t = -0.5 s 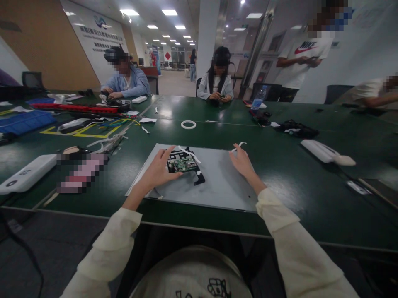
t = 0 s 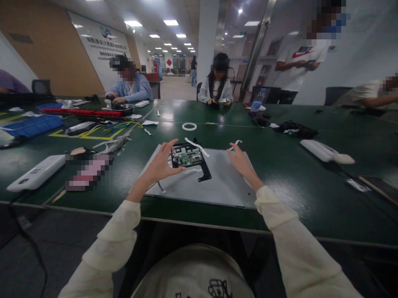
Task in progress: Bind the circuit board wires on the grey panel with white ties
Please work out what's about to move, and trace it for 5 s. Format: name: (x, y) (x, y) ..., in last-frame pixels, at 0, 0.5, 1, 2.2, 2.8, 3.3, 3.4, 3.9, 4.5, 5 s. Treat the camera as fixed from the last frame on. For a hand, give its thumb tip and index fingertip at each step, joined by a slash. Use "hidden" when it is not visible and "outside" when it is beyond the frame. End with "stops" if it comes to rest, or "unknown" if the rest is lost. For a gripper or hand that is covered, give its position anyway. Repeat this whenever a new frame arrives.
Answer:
circuit board in black frame with wires: (188, 156) (177, 151) (200, 159) (204, 166) stops
white tie strip: (192, 171) (186, 174) (235, 140) (221, 149) (235, 147) (231, 148) (230, 148) stops
left hand: (183, 167)/(177, 140) (173, 162)/(164, 136) (194, 169)/(194, 144) (196, 177)/(200, 164) (179, 177)/(177, 166) (178, 175)/(178, 168) (185, 173)/(185, 166) (206, 177)/(212, 166) (206, 171)/(211, 162) (219, 163)/(212, 162)
right hand: (228, 150)/(229, 144) (195, 175)/(193, 170) (231, 143)/(229, 145) (218, 150)/(217, 152) (230, 148)/(229, 149) unknown

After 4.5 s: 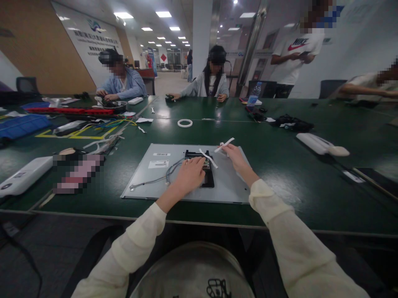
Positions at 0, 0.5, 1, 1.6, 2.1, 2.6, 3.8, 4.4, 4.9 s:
white tie strip: (225, 145) (224, 145) (225, 145) (224, 144) (224, 145) (222, 140) (208, 151) (210, 150) (211, 165)
left hand: (203, 168)/(207, 159) (216, 159)/(208, 158) (214, 162)/(206, 157) (221, 171)/(208, 154) (220, 168)/(211, 160) (208, 156)/(209, 150) (206, 146)/(205, 143) (204, 149)/(205, 147) (205, 165)/(205, 162)
right hand: (221, 146)/(219, 147) (221, 146)/(219, 148) (221, 147)/(219, 148) (221, 146)/(219, 148) (221, 147)/(220, 149) (218, 144)/(215, 145) (213, 147)/(213, 154) (214, 149)/(217, 155) (219, 163)/(221, 168)

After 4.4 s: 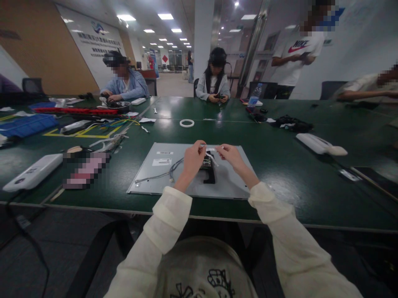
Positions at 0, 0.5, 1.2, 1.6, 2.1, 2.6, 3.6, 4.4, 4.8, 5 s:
white tie strip: hidden hidden hidden (225, 171) (212, 176) (217, 171) (189, 150) (177, 163) stops
white tie strip: (211, 149) (211, 164) (211, 175) (211, 175) hidden hidden hidden (205, 175) stops
left hand: (206, 147)/(206, 145) (207, 163)/(207, 160) (205, 173)/(204, 171) (199, 173)/(198, 171) (204, 164)/(207, 160) (206, 168)/(208, 166) (186, 147)/(185, 150) (176, 155)/(176, 158) (177, 157)/(176, 158) (176, 156)/(175, 153)
right hand: (215, 147)/(218, 153) (220, 161)/(222, 166) (219, 173)/(223, 175) (222, 171)/(224, 171) (209, 189)/(209, 183) (215, 182)/(214, 176) (196, 158)/(190, 155) (179, 170)/(179, 171) (180, 173)/(181, 175) (180, 173)/(181, 176)

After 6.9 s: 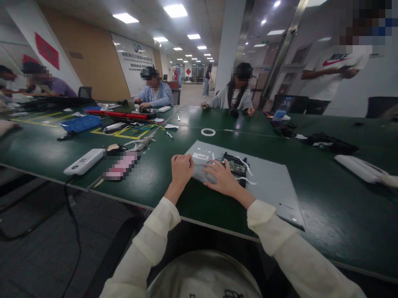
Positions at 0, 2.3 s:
grey panel: (239, 177) (344, 197)
right hand: (206, 184)/(203, 172) (290, 168)/(283, 163)

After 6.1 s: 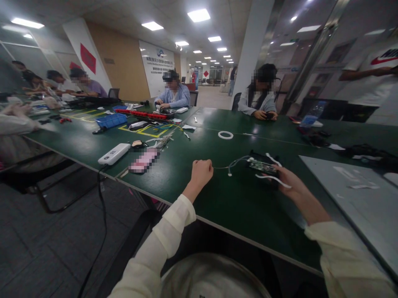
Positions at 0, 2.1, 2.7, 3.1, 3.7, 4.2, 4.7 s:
circuit board in black frame with wires: (262, 167) (226, 173) stops
white tie strip: (361, 186) (361, 186) (361, 186) (356, 183) (339, 179) (327, 176) (319, 166)
white tie strip: (274, 179) (225, 179) stops
left hand: (210, 166)/(211, 169) (223, 178)/(227, 171) stops
right hand: (272, 168)/(271, 165) (347, 191)/(372, 191) unknown

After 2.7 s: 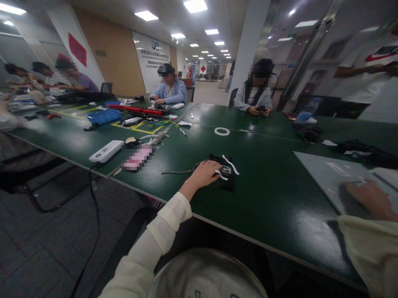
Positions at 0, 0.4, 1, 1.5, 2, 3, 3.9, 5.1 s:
white tie strip: (354, 182) (350, 179) (334, 175) (322, 172) (314, 162) (297, 161) (219, 156) (198, 173)

